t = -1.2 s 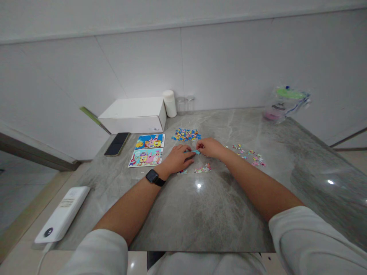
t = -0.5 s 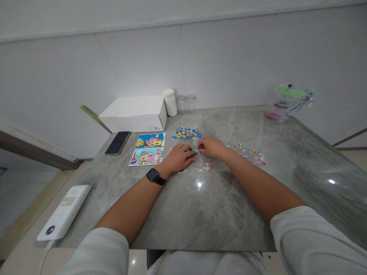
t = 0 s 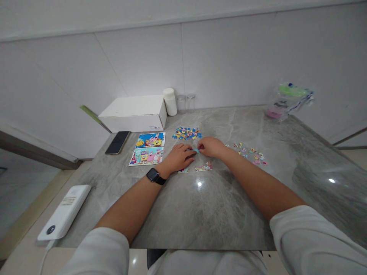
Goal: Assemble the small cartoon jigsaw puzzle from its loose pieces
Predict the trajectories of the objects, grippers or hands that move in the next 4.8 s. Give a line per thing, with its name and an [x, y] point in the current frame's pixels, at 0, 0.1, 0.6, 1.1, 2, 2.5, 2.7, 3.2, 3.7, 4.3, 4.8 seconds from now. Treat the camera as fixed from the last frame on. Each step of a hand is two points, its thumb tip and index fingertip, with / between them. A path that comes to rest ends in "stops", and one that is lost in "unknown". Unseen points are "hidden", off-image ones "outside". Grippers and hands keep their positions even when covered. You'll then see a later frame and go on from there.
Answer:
left hand: [194, 159]/[197, 153] [194, 159]/[198, 153] [196, 160]/[199, 154] [196, 160]/[198, 154] [196, 161]/[199, 154] [193, 156]/[196, 151] [183, 148]/[185, 146] [182, 151]/[181, 152] stops
right hand: [200, 151]/[198, 150] [200, 150]/[198, 150] [203, 146]/[199, 146] [204, 152]/[203, 150] [203, 151]/[202, 150] [206, 146]/[202, 145] [206, 147]/[204, 147] stops

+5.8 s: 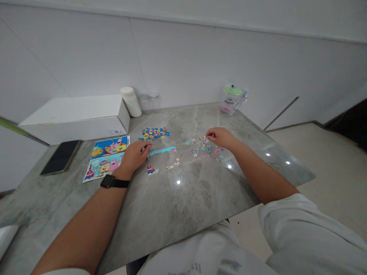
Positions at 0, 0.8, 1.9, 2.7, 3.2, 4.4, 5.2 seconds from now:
right hand: [209, 137]/[207, 138] [213, 145]/[206, 146] [213, 148]/[203, 149] [216, 149]/[206, 152] [218, 143]/[208, 144] [221, 153]/[215, 157] [220, 161]/[218, 160]

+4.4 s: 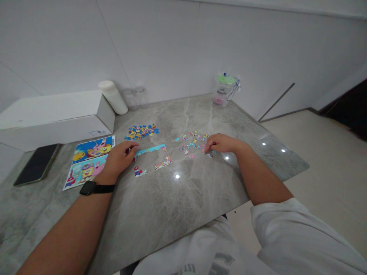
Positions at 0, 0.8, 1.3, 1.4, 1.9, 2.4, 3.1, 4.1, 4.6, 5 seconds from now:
pink and white puzzle piece: [210, 154] [209, 155] [206, 150] [204, 146] [165, 133] [147, 142] [154, 138] [166, 152] stops
left hand: [136, 148]/[139, 146] [135, 148]/[138, 146] [136, 147]/[139, 146] [136, 147]/[139, 145] [136, 146]/[140, 145] [149, 146]/[148, 149] [149, 149]/[150, 151] [165, 166]/[169, 163] stops
right hand: [213, 148]/[207, 153] [212, 157]/[210, 156] [209, 154]/[208, 152] [205, 150]/[204, 148] [164, 136]/[165, 131] [146, 143]/[148, 138] [154, 141]/[150, 139] [169, 153]/[168, 153] stops

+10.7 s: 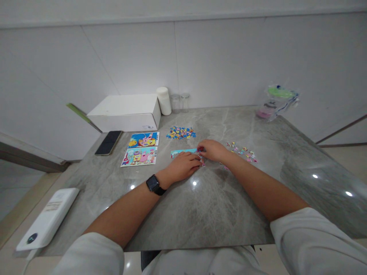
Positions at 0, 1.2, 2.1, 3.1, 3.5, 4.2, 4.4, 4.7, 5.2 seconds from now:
cream patterned puzzle piece: hidden hidden hidden [250, 152] [250, 151] [253, 152] [253, 149] [235, 143] [196, 154]
left hand: [199, 168]/[203, 166] [174, 151]/[176, 151] [177, 148]/[179, 147] [177, 146]/[178, 145] [176, 145]/[177, 145] [176, 145]/[177, 145] [176, 145]/[178, 145] [174, 138]/[175, 137] [179, 171]/[179, 169]
right hand: [200, 153]/[198, 151] [200, 153]/[197, 151] [200, 148]/[198, 147] [261, 143]/[258, 140] [254, 151]/[250, 150] [254, 154]/[254, 153] [253, 151]/[255, 150] [234, 145]/[235, 143] [197, 155]/[195, 153]

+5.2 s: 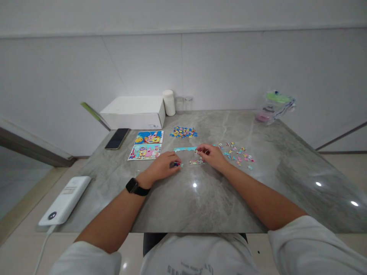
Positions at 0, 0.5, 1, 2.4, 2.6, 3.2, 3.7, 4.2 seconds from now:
cream patterned puzzle piece: [197, 151] [192, 158] [189, 162] stops
left hand: [180, 166]/[181, 164] [179, 163]/[180, 163] [189, 164]/[189, 160] [186, 165]/[187, 161] [186, 165]/[189, 164] [188, 167]/[189, 165] [177, 160]/[178, 159] [178, 164]/[179, 162]
right hand: [197, 152]/[196, 151] [195, 160]/[192, 158] [191, 163]/[190, 162] [199, 163]/[192, 166] stops

